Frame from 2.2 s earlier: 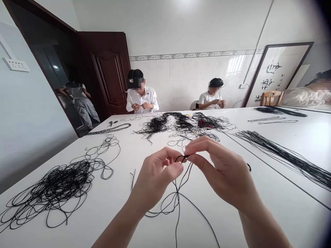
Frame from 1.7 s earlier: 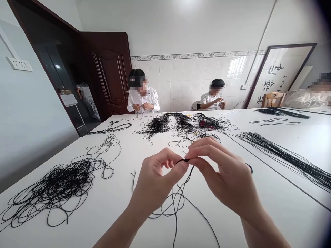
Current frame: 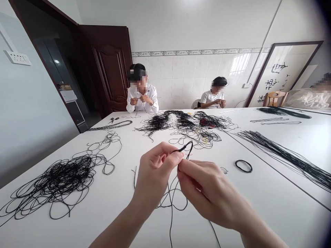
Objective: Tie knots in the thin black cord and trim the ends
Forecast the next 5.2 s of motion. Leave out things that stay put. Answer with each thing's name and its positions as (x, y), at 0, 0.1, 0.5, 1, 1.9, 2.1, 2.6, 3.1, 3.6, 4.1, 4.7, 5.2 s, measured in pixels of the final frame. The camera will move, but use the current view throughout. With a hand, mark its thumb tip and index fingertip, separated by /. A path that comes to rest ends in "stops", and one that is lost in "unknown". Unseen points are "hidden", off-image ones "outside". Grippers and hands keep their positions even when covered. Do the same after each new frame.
thin black knotted cord: (184, 148) (187, 149) (191, 155) (191, 157) (186, 152) (186, 153) (188, 152) (188, 160) (188, 159) (187, 150) (180, 149) (188, 159)
left hand: (179, 153)/(178, 164) (180, 153)/(179, 163) (181, 158)/(188, 163) (188, 159)/(188, 167) (178, 156)/(178, 166) (177, 157)/(177, 167) (178, 156)/(179, 165) (184, 164)/(186, 167) (182, 159)/(181, 170) (176, 155)/(178, 164) (175, 157)/(176, 168) (181, 165)/(180, 171)
right hand: (183, 176)/(195, 190) (186, 177)/(199, 194) (199, 156)/(196, 157) (198, 157)/(196, 159) (185, 168)/(195, 185) (184, 174)/(195, 191) (198, 166)/(195, 160) (196, 157)/(194, 161) (196, 157)/(193, 161) (192, 164)/(194, 167) (179, 178)/(182, 194) (197, 156)/(189, 151)

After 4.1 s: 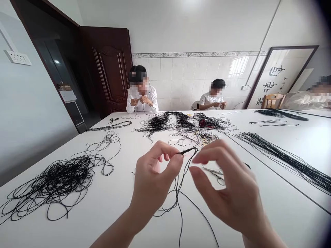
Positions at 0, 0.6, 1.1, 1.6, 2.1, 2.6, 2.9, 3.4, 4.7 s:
thin black knotted cord: (187, 151) (179, 149) (188, 160) (187, 158) (187, 158) (171, 145) (162, 143) (169, 142) (183, 156)
left hand: (176, 155)/(177, 164) (174, 158)/(176, 168) (181, 165)/(180, 172) (187, 160)/(184, 168) (187, 159)/(184, 171) (166, 147)/(158, 162) (158, 143)/(151, 160) (167, 145)/(170, 156) (181, 156)/(179, 168)
right hand: (191, 165)/(194, 167) (179, 178)/(181, 194) (197, 156)/(188, 151) (195, 157)/(195, 160) (195, 157)/(193, 158) (157, 126)/(162, 108) (160, 122)/(158, 119) (164, 161)/(167, 171) (190, 154)/(188, 159)

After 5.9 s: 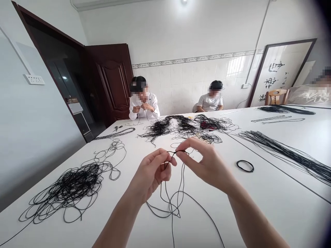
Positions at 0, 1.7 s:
thin black knotted cord: (174, 153) (163, 208)
left hand: (168, 151)/(168, 162) outside
right hand: (179, 153)/(178, 154) (165, 154)/(166, 155)

